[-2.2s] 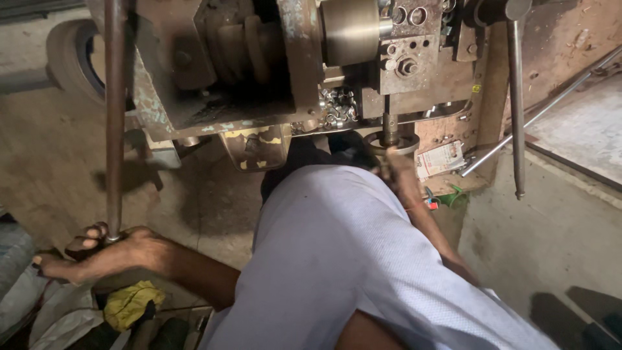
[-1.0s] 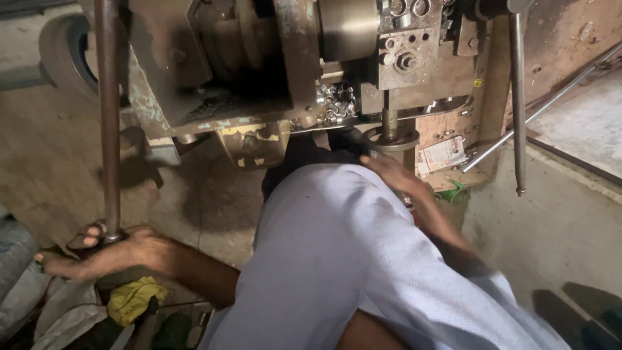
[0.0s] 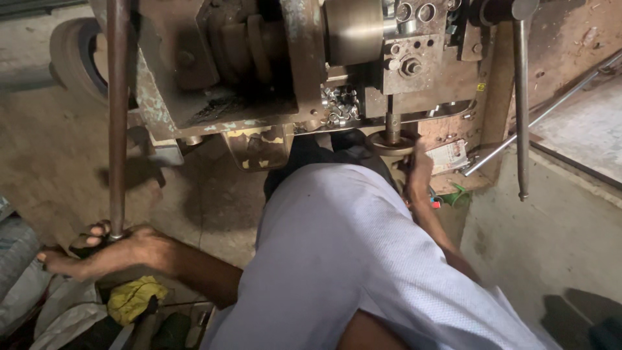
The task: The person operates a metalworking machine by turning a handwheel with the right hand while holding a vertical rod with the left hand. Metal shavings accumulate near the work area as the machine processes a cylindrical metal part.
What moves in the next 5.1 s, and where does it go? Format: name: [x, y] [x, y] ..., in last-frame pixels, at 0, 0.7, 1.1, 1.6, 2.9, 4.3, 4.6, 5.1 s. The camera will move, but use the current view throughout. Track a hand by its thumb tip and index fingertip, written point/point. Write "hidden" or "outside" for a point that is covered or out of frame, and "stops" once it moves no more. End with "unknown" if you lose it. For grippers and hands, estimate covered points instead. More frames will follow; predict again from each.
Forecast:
left hand: [55, 268]/[45, 243] [59, 263]/[54, 234] [48, 265]/[58, 244] [48, 264]/[65, 239] [53, 263]/[65, 232] [48, 269]/[64, 235] [49, 265]/[71, 239] [47, 259]/[64, 233]
right hand: [422, 142]/[403, 143] [375, 154]/[384, 142] [387, 166]/[385, 169] [362, 156]/[364, 149] [369, 148]/[370, 156] [421, 140]/[404, 164] [439, 131]/[412, 142] [364, 150]/[366, 156]

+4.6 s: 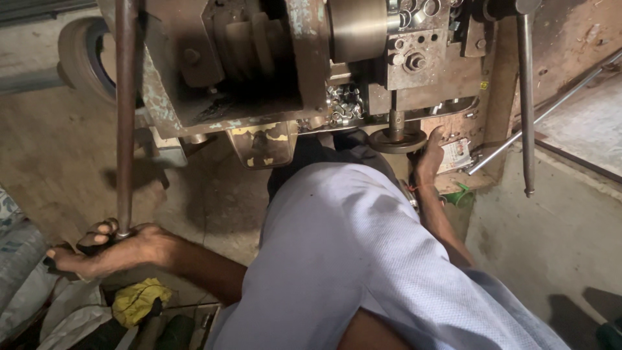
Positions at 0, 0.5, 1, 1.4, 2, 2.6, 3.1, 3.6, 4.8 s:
long brown metal lever rod: [125, 119] [121, 116] [124, 116] [122, 113] [122, 110] [117, 107] stops
left hand: [56, 265]/[78, 238] [54, 258]/[71, 233] [68, 263]/[60, 237] [46, 254]/[69, 237] [50, 259]/[63, 230] [50, 253]/[71, 227] [52, 258]/[56, 230] [46, 255]/[66, 237] [55, 253]/[55, 233]
right hand: [442, 129]/[415, 140] [368, 148]/[369, 155] [375, 142]/[375, 141] [389, 160]/[380, 166] [435, 130]/[409, 140] [391, 145]/[388, 149] [363, 154]/[362, 159] [386, 154]/[384, 152] [374, 149]/[377, 152]

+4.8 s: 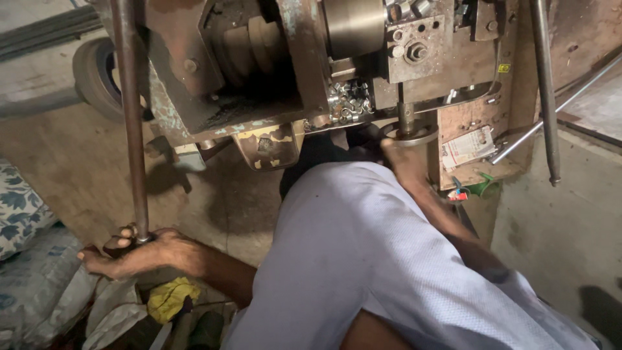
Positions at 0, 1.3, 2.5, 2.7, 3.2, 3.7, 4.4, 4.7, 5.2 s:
left hand: [86, 258]/[86, 239] [83, 262]/[89, 242] [85, 260]/[91, 243] [88, 259]/[93, 238] [82, 264]/[90, 247] [81, 267]/[92, 244] [81, 262]/[91, 238] [81, 259]/[87, 238] [85, 268]/[102, 244]
right hand: [387, 144]/[391, 147] [388, 151]/[389, 164] [426, 148]/[420, 161] [393, 147]/[391, 143] [420, 142]/[415, 146] [447, 124]/[421, 133] [378, 142]/[384, 146] [409, 158]/[402, 170] [375, 151]/[376, 143]

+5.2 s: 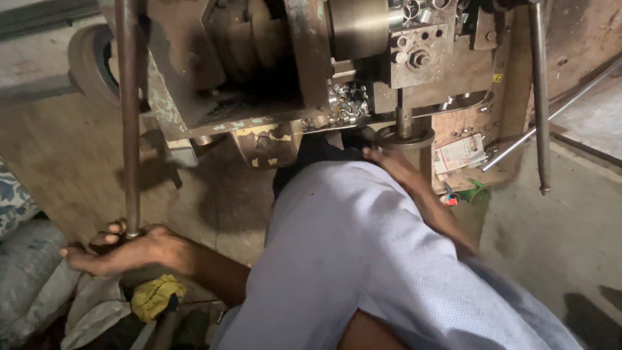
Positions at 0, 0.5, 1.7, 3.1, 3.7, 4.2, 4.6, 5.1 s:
round metal handwheel: [405, 137] [404, 134] [434, 144] [414, 121] [387, 116] [390, 124] [396, 133] [405, 138]
long brown metal lever rod: [130, 118] [126, 117] [176, 109] [147, 134] [108, 161] [111, 151] [119, 141] [130, 127]
left hand: [69, 262]/[87, 238] [68, 259]/[77, 231] [98, 212]/[103, 193] [81, 248]/[104, 228] [152, 257]/[78, 292] [75, 297]/[92, 272] [68, 287]/[83, 262] [68, 264]/[81, 237]
right hand: [370, 153]/[371, 146] [417, 135]/[404, 152] [408, 164]/[411, 173] [461, 110]/[440, 110] [393, 139]/[388, 136] [371, 144]/[367, 132] [378, 150]/[379, 146] [450, 126]/[422, 135]

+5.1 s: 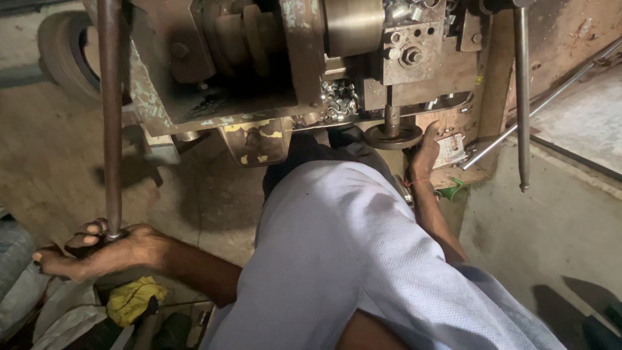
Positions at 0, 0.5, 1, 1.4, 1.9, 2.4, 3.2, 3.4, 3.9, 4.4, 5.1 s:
left hand: [45, 265]/[58, 236] [49, 270]/[49, 238] [66, 271]/[61, 244] [37, 265]/[60, 242] [50, 272]/[58, 233] [45, 260]/[52, 231] [35, 259]/[59, 238] [37, 256]/[52, 234] [40, 257]/[57, 237] [42, 259]/[51, 235] [65, 255]/[45, 237]
right hand: [438, 124]/[410, 133] [388, 139]/[390, 142] [388, 140]/[384, 136] [398, 141]/[394, 140] [434, 128]/[409, 131] [383, 143]/[378, 151] [375, 140]/[371, 133] [387, 153]/[382, 139] [426, 128]/[401, 129] [431, 126]/[406, 142] [362, 143]/[362, 147]

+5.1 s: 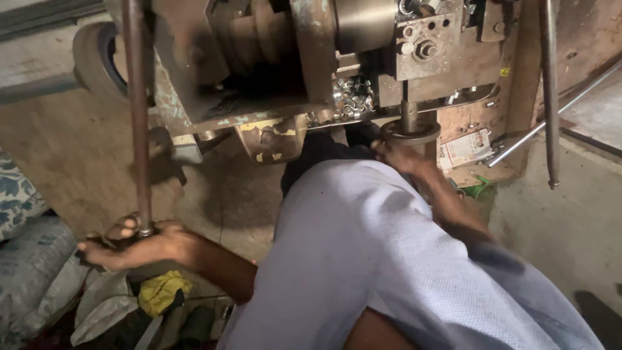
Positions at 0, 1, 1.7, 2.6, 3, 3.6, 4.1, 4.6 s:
left hand: [103, 253]/[86, 236] [78, 260]/[90, 236] [84, 256]/[94, 234] [77, 251]/[88, 231] [81, 254]/[95, 234] [85, 256]/[92, 233] [85, 253]/[94, 236] [76, 262]/[91, 235]
right hand: [383, 144]/[383, 147] [449, 125]/[422, 130] [383, 141]/[386, 146] [390, 153]/[391, 146] [401, 144]/[396, 156] [457, 121]/[431, 133] [426, 144]/[418, 148] [389, 141]/[391, 139]

